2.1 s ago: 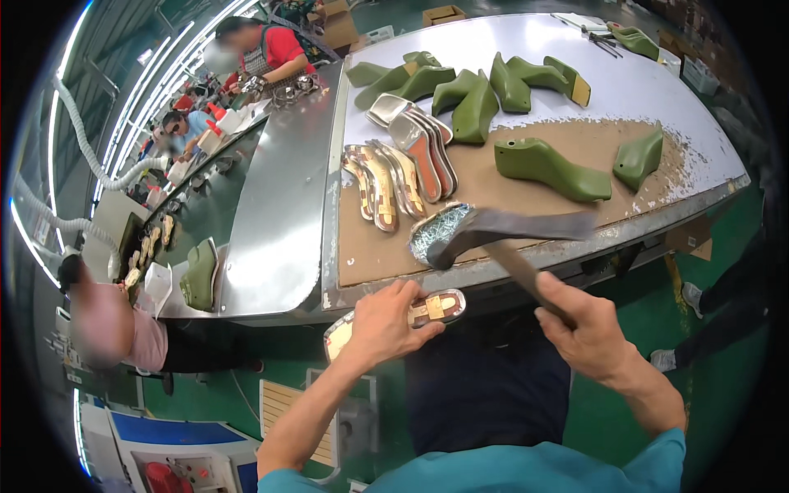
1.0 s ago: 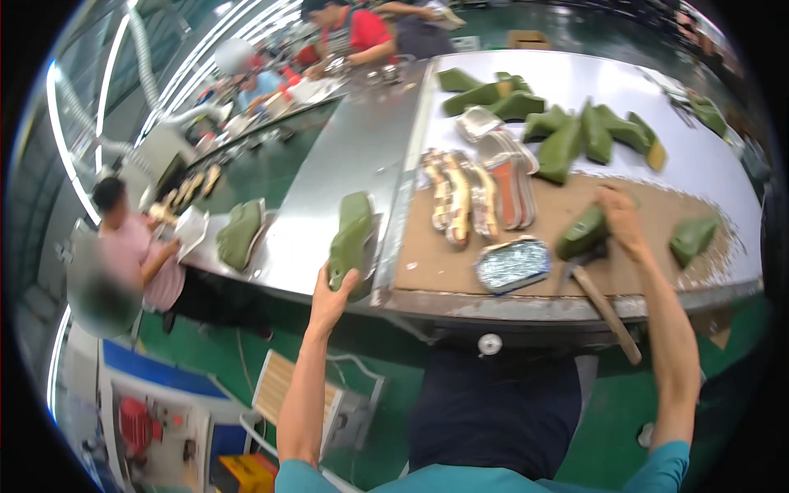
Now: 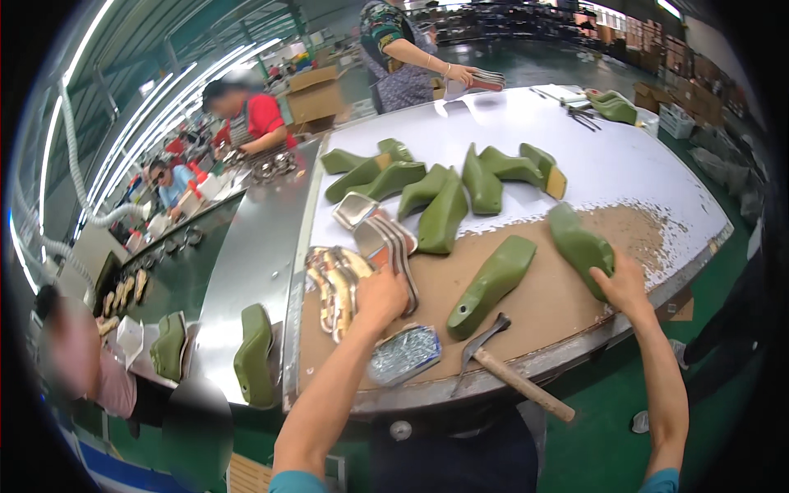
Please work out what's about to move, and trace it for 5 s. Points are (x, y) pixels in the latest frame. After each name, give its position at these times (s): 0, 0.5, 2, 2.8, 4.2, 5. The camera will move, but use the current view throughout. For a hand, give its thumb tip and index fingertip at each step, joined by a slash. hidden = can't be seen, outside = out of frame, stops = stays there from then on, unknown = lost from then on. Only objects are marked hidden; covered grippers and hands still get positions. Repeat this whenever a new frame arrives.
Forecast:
cobbler's hammer with wooden handle: (503, 370) (503, 370) (503, 370) (503, 370) (503, 360) (518, 393)
green shoe last: (481, 181) (487, 174) (338, 390) (357, 436) (351, 431) (353, 430)
silver-edged insole: (380, 256) (368, 258) (313, 321) (355, 422) stops
left hand: (405, 276)/(393, 267) (379, 280)/(352, 262) (279, 389)/(315, 340) (330, 377)/(326, 356) (392, 423)/(392, 419) (398, 351)/(396, 343)
right hand: (603, 268)/(614, 237) (477, 204)/(502, 190) (394, 453)/(395, 392) (405, 438)/(381, 430) (535, 403)/(524, 373) (526, 443)/(532, 407)

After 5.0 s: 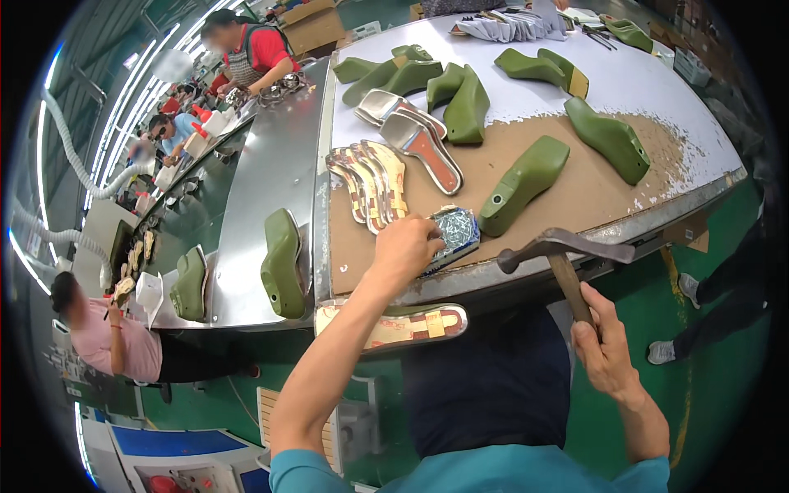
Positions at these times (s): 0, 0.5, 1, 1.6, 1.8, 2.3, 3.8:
cobbler's hammer with wooden handle: (563, 271) (571, 277) (568, 280) (558, 272) (558, 273) (541, 280) (560, 255)
left hand: (432, 238)/(429, 230) (431, 234)/(425, 228) (423, 227)/(423, 220) (439, 315)/(440, 312) (434, 316)/(435, 312) (440, 319)/(441, 311) (433, 343)/(425, 307)
right hand: (577, 327)/(579, 285) (580, 330)/(584, 291) (577, 330)/(579, 289) (572, 322)/(573, 284) (571, 321)/(573, 283) (563, 343)/(563, 297) (559, 331)/(570, 286)

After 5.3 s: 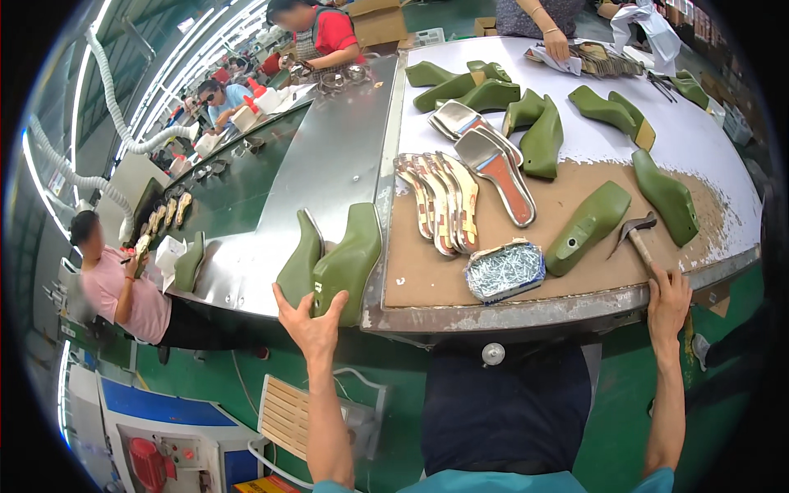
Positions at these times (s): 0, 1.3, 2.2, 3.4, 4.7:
cobbler's hammer with wooden handle: (641, 246) (647, 256) (647, 256) (647, 256) (619, 309)
green shoe last with insole: (350, 261) (258, 249) stops
green shoe last: (588, 227) (578, 203) (429, 345) (444, 364) (448, 358)
green shoe last: (298, 261) (238, 256) stops
silver-edged insole: (414, 195) (413, 145) (417, 271) (438, 343) (446, 346)
left hand: (344, 297)/(313, 296) (408, 186)/(392, 179) (387, 320)/(449, 306) (503, 269)/(498, 262) (495, 346)/(497, 341)
right hand: (657, 282)/(660, 260) (577, 222)/(581, 202) (474, 409)/(480, 342) (492, 369)/(482, 336) (626, 383)/(638, 347)

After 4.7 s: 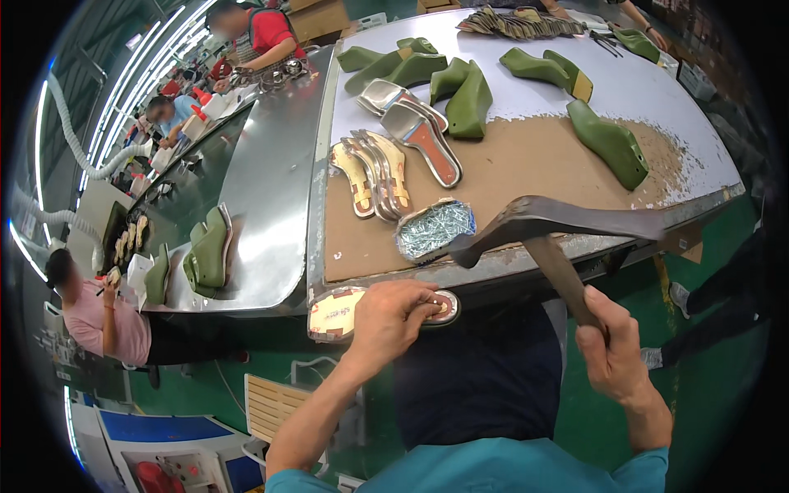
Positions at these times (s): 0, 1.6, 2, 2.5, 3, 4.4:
cobbler's hammer with wooden handle: (552, 253) (604, 200) (594, 228) (497, 299) (542, 252) (309, 357)
green shoe last: (385, 323) (385, 327) (383, 328) (384, 329) (378, 335) (364, 339)
green shoe last: (195, 256) (195, 256) (195, 256) (195, 256) (195, 256) (201, 346)
silver-edged insole: (383, 312) (385, 318) (383, 319) (384, 319) (378, 318) (364, 324)
left hand: (433, 307)/(434, 302) (433, 329)/(420, 294) (437, 327)/(420, 294) (438, 327)/(421, 292) (397, 291)/(381, 259) (196, 341)/(211, 330)
right hand: (577, 332)/(581, 291) (560, 323)/(572, 275) (566, 328)/(568, 291) (526, 356)/(533, 316) (547, 329)/(557, 290) (299, 389)/(283, 378)

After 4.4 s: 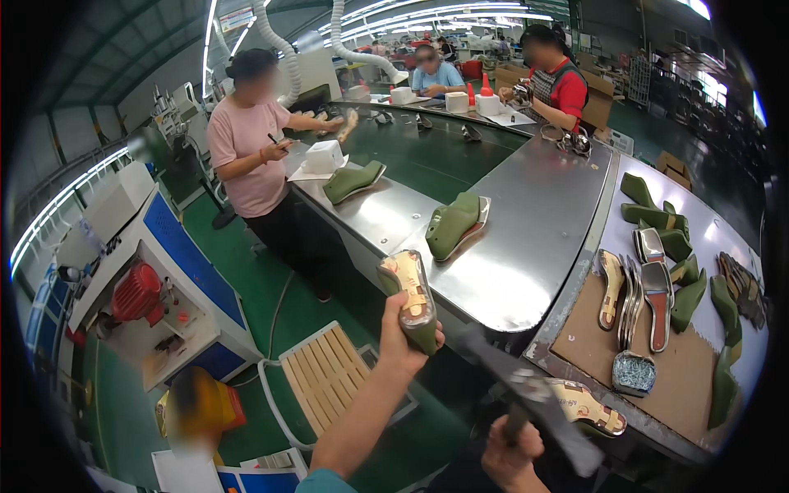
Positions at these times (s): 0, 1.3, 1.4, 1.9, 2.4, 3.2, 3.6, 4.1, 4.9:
cobbler's hammer with wooden handle: (524, 401) (677, 420) (676, 414) stops
green shoe last with insole: (457, 226) (457, 220) (456, 218) (381, 193) stops
green shoe last: (582, 419) (582, 419) (582, 419) (579, 401) (566, 403) (427, 202) (420, 210) stops
green shoe last: (413, 306) (424, 206) (427, 206) (361, 188) (372, 189) stops
silver-edged insole: (579, 405) (579, 405) (579, 405) (580, 392) (572, 390) hidden hidden hidden hidden
left hand: (403, 292)/(422, 296) (442, 241)/(415, 236) (440, 242)/(413, 234) (370, 215)/(349, 203) (464, 377)/(462, 359) (425, 226)/(420, 192) (548, 252)/(548, 239) (650, 318)/(649, 282) (659, 324)/(646, 297)
right hand: (482, 417)/(494, 404) (666, 449)/(675, 443) (666, 444)/(674, 439) (586, 450)/(616, 413) (578, 440)/(605, 409) (605, 444)/(627, 423) (615, 448)/(633, 435) unknown

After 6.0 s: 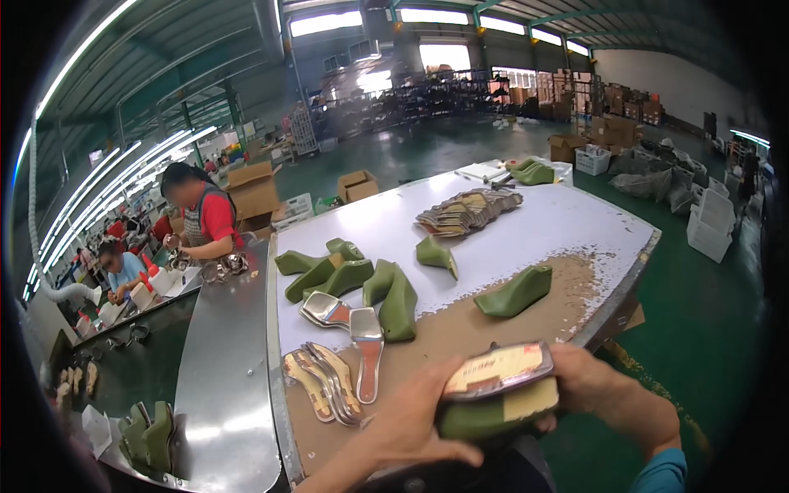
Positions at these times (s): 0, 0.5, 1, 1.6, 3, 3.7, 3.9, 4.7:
cobbler's hammer with wooden handle: (484, 382) (484, 382) (484, 382) (484, 382) (492, 401) (487, 474) (482, 471) (472, 467)
green shoe last with yellow patch: (496, 409) outside outside (378, 491) outside stops
silver-edged insole: (497, 371) (320, 438) outside (361, 487) (363, 492) stops
left hand: (480, 419)/(461, 354) (342, 492)/(381, 456) outside/(283, 478) (396, 413)/(392, 408) (409, 482)/(406, 480) (412, 483)/(408, 481) (412, 485)/(409, 481) outside/(401, 473)
right hand: (527, 359)/(503, 380) outside outside/(402, 475) (419, 492)/(411, 476) (517, 434)/(510, 408) outside/(508, 476) outside/(502, 479) outside/(495, 471)

